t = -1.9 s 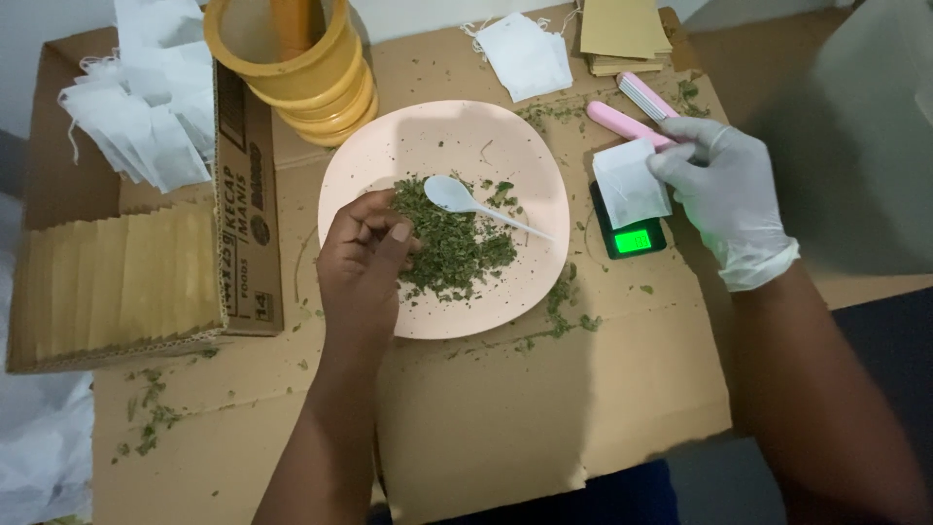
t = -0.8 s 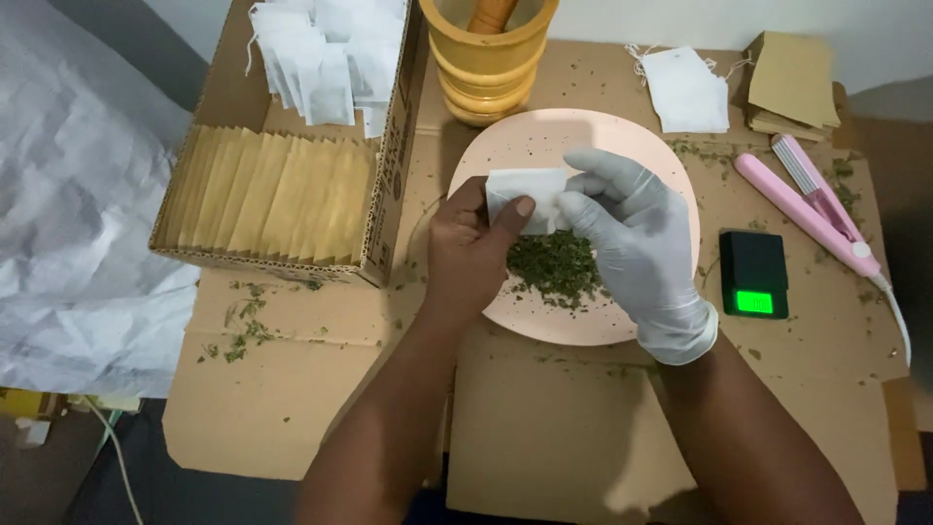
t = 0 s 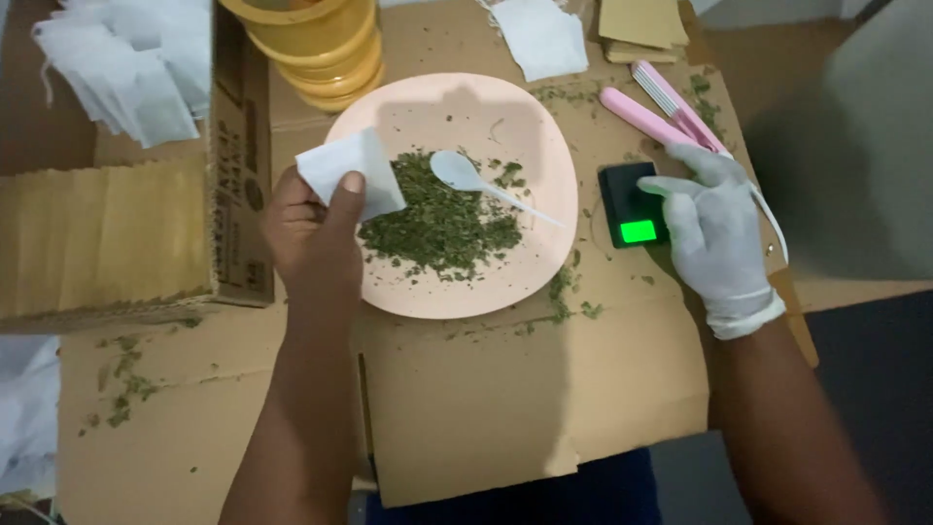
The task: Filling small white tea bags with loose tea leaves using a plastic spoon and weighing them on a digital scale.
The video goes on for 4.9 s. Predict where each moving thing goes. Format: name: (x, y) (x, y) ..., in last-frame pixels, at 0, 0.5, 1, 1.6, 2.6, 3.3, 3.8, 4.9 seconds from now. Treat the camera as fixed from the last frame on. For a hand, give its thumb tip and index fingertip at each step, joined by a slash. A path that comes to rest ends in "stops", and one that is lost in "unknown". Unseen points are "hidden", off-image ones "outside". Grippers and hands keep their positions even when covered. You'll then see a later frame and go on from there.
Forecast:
white tea bag: (350, 175) (354, 182) (356, 182) (352, 181) (356, 183) (386, 195) (398, 197) (636, 166)
left hand: (353, 179)/(348, 178) (360, 180)/(352, 171) (361, 180)/(354, 172) (355, 181)/(349, 171) (359, 184)/(350, 171) (389, 191)/(384, 183) (394, 194)/(395, 194) (415, 205)/(414, 182)
right hand: (681, 190)/(645, 178) (662, 193)/(634, 188) (660, 191)/(636, 188) (709, 180)/(674, 154) (671, 223)/(670, 153) (577, 203)/(585, 158) (447, 212)/(452, 179) (663, 170)/(663, 189)

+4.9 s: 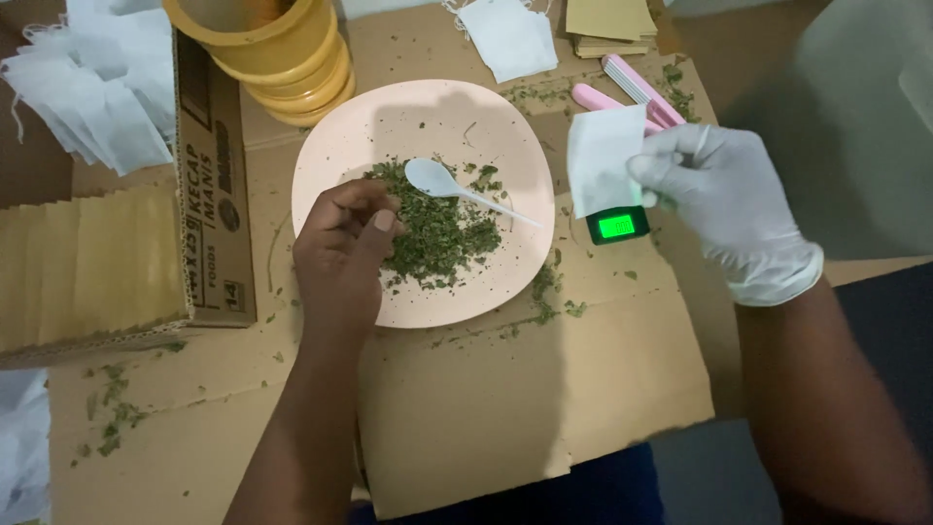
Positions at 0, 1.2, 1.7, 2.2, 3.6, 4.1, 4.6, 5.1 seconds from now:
white tea bag: (606, 160) (614, 176) (613, 176) (613, 176) (613, 176) (612, 179) (577, 146) (366, 208)
left hand: (385, 214)/(383, 191) (387, 216)/(383, 192) (386, 216)/(380, 192) (385, 215)/(378, 193) (385, 215)/(378, 194) (379, 214)/(382, 197) (381, 216)/(380, 192) (364, 203)/(354, 186)
right hand: (631, 163)/(632, 182) (640, 165)/(640, 174) (674, 145)/(659, 165) (683, 146)/(663, 163) (684, 148)/(663, 165) (632, 148)/(635, 124) (590, 121)/(596, 78) (395, 198)/(399, 138)

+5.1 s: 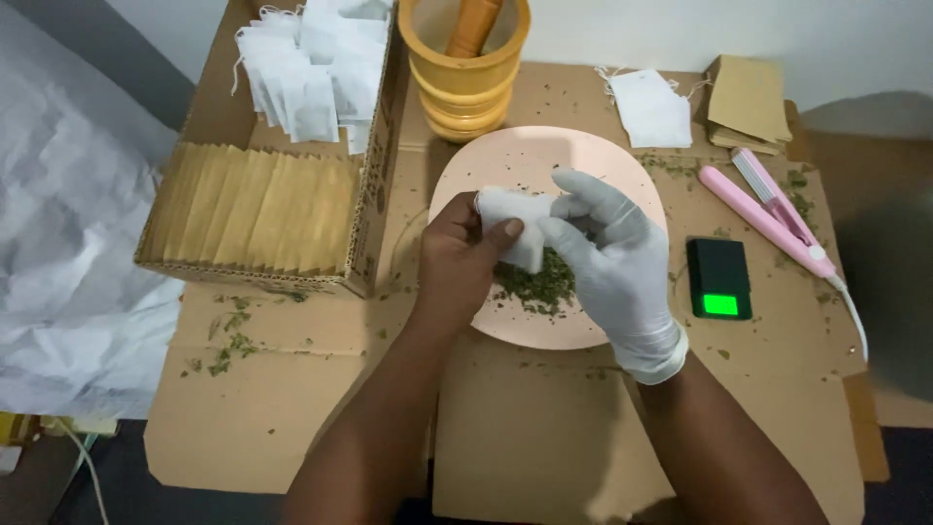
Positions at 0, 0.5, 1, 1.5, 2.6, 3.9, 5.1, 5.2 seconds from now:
white tea bag: (515, 226) (485, 207) (497, 212) (522, 216) (533, 211) (541, 214) (534, 210) (529, 206)
white plastic spoon: (579, 233) (578, 232) (602, 197) (590, 205) (600, 205) (601, 217) (622, 208) (625, 206)
left hand: (511, 221)/(505, 204) (473, 201)/(469, 207) (489, 199)/(477, 229) (493, 220)/(494, 219) (504, 231)/(484, 179) (511, 233)/(508, 202) (500, 227)/(497, 198) (498, 223)/(491, 192)
right hand: (547, 224)/(569, 175) (588, 245)/(606, 239) (616, 219)/(630, 216) (611, 206)/(621, 193) (618, 199)/(637, 224) (611, 221)/(614, 210) (643, 219)/(635, 210) (653, 217)/(645, 205)

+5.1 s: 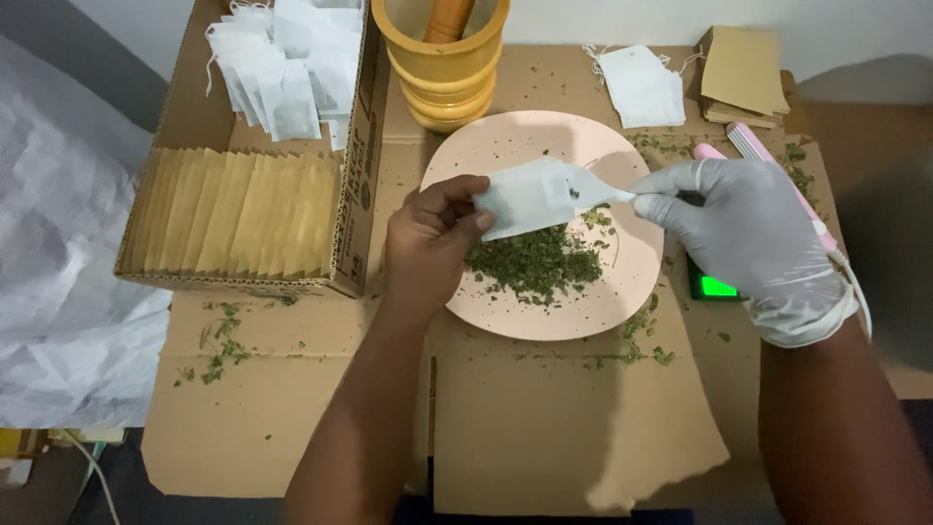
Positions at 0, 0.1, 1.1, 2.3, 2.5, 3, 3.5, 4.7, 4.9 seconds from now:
white tea bag: (522, 198) (516, 195) (469, 164) (486, 174) (497, 179) (544, 214) (548, 227) (502, 199) (506, 199)
white plastic spoon: (612, 193) (616, 190) (586, 222) (586, 226) (579, 227) hidden hidden (605, 232) (605, 232)
left hand: (488, 218)/(484, 188) (486, 214)/(477, 183) (470, 196)/(441, 145) (485, 206)/(478, 184) (492, 212)/(486, 185) (551, 247)/(552, 218) (561, 253)/(558, 237) (517, 228)/(506, 199) (523, 229)/(511, 204)
right hand: (635, 202)/(627, 194) (645, 200)/(637, 188) (610, 233)/(605, 218) (603, 237)/(606, 228) (588, 237)/(600, 216) (573, 199)/(584, 186) (568, 212)/(577, 198) (788, 238)/(749, 204) (768, 237)/(740, 217)

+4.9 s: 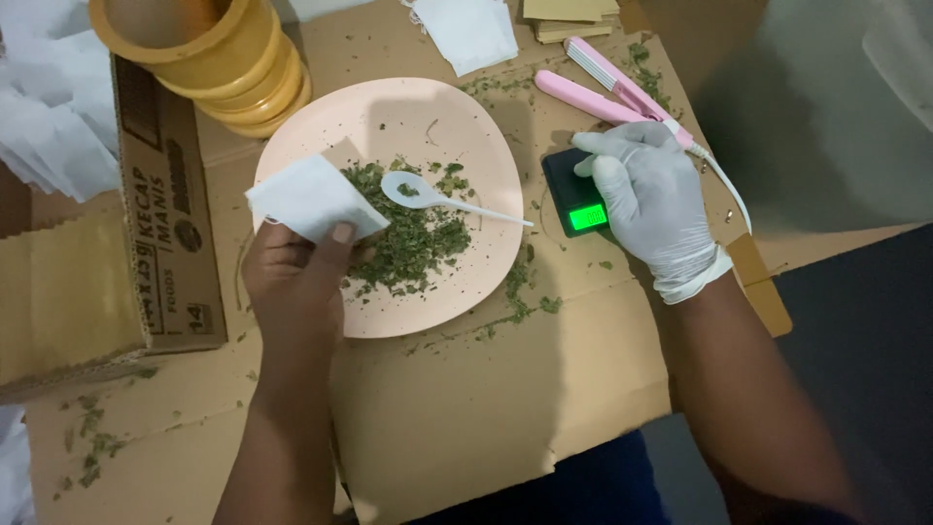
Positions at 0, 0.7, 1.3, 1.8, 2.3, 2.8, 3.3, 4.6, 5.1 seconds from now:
white tea bag: (315, 201) (295, 200) (296, 200) (295, 200) (296, 199) (297, 199) (301, 200) (372, 210) (365, 210)
left hand: (344, 229)/(328, 204) (325, 224)/(314, 196) (326, 225)/(316, 197) (324, 224)/(314, 198) (323, 224)/(314, 197) (323, 225)/(313, 196) (336, 226)/(315, 194) (313, 226)/(327, 211) (302, 253)/(324, 251)
right hand: (600, 160)/(575, 144) (593, 157)/(573, 147) (593, 156)/(572, 148) (617, 145)/(610, 109) (622, 206)/(601, 129) (622, 207)/(594, 130) (614, 149)/(602, 107) (392, 204)/(391, 194) (396, 199)/(393, 188)

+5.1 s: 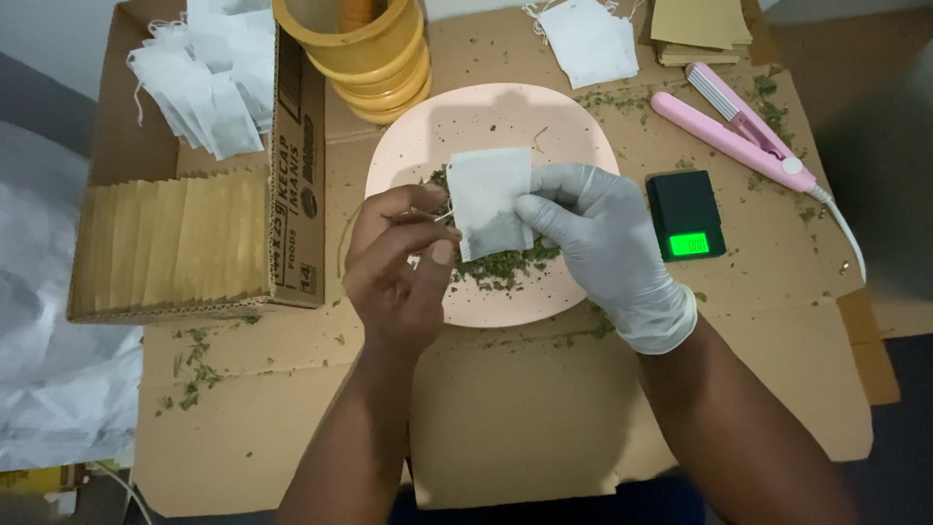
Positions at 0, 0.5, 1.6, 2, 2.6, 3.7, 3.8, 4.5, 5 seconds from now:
white tea bag: (491, 203) (490, 205) (487, 199) (498, 194) (695, 151) (691, 187) stops
left hand: (442, 233)/(457, 235) (434, 210)/(427, 176) (481, 232)/(484, 212) (471, 254)/(485, 234) (443, 218)/(439, 193) (452, 218)/(446, 195) stops
right hand: (514, 197)/(512, 186) (518, 196)/(518, 184) (511, 197)/(510, 186) (527, 195)/(524, 184) (726, 154)/(727, 142) (718, 185)/(721, 169) (717, 185)/(723, 170) (765, 165)/(743, 164) (763, 168)/(752, 160)

